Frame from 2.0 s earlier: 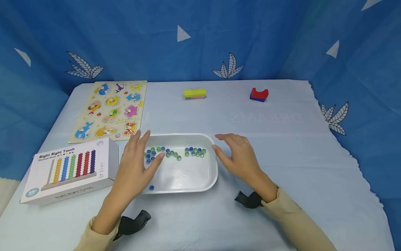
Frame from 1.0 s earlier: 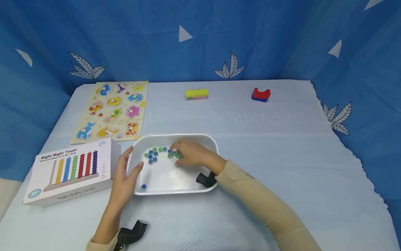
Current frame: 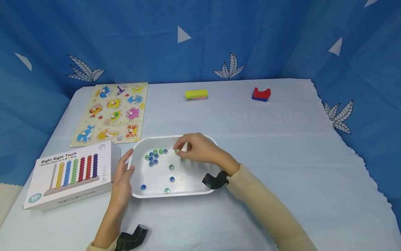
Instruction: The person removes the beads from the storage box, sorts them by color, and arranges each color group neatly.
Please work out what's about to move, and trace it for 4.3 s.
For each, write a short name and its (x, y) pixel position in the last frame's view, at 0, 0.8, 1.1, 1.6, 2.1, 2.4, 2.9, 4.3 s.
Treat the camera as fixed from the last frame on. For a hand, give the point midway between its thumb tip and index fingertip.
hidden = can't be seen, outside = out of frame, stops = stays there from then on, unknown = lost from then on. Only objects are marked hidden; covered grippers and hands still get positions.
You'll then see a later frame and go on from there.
green glass bead: (177, 151) (226, 130) (223, 134) stops
green glass bead: (171, 167) (171, 167) (171, 167) (171, 167) (171, 167) (171, 167) (180, 158) (237, 133)
right hand: (175, 153) (226, 131) (223, 136) (223, 135) (205, 135) (180, 153) (177, 161) (236, 134)

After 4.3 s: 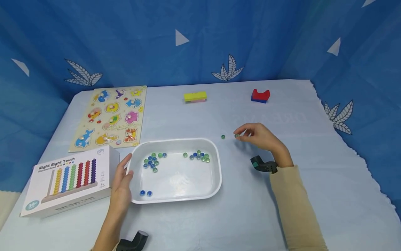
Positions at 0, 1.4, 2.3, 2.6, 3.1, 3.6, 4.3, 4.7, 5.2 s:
green glass bead: (185, 155) (185, 155) (185, 155) (182, 159) (195, 146) (252, 133) (240, 136) stops
right hand: (236, 136) (231, 135) (176, 160) (178, 164) (194, 149) (251, 133) (241, 137) stops

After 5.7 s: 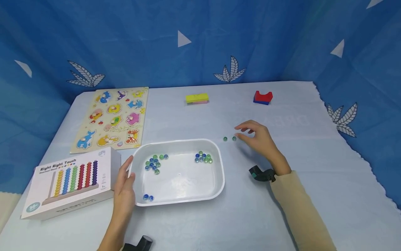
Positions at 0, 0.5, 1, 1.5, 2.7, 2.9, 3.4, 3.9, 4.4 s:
green glass bead: (157, 172) (157, 172) (157, 172) (157, 166) (239, 132) (255, 135) (253, 138) stops
right hand: (235, 133) (186, 165) (155, 168) (153, 174) (239, 133) (255, 134) (255, 140) (254, 139) (254, 131)

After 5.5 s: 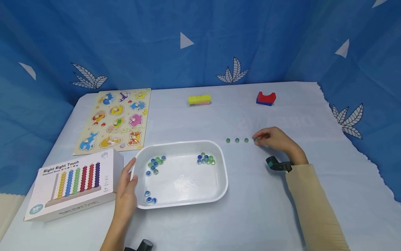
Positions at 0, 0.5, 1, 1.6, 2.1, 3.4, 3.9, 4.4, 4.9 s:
green glass bead: (161, 162) (161, 162) (161, 162) (161, 162) (162, 162) (267, 141) stops
right hand: (256, 141) (256, 141) (206, 127) (155, 164) (161, 160) (268, 141) (267, 141) (268, 136) (193, 140)

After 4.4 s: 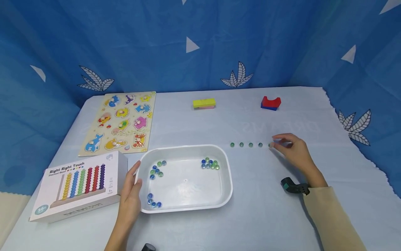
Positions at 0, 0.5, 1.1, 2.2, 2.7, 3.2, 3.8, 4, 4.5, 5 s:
green glass bead: (152, 172) (152, 172) (152, 170) (185, 140) (280, 135) (282, 144) (280, 144) (280, 145) (280, 148) (276, 147)
right hand: (273, 140) (198, 144) (148, 172) (185, 143) (280, 136) (284, 146) (282, 146) (282, 146) (284, 135) (278, 146)

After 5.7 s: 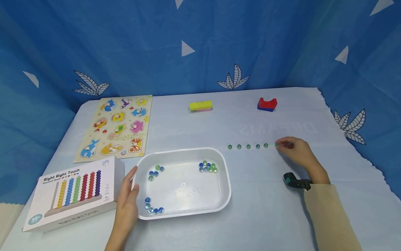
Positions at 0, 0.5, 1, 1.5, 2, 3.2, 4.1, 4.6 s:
right hand: (279, 145) (280, 146) (280, 146) (269, 146) (269, 146) (278, 145) stops

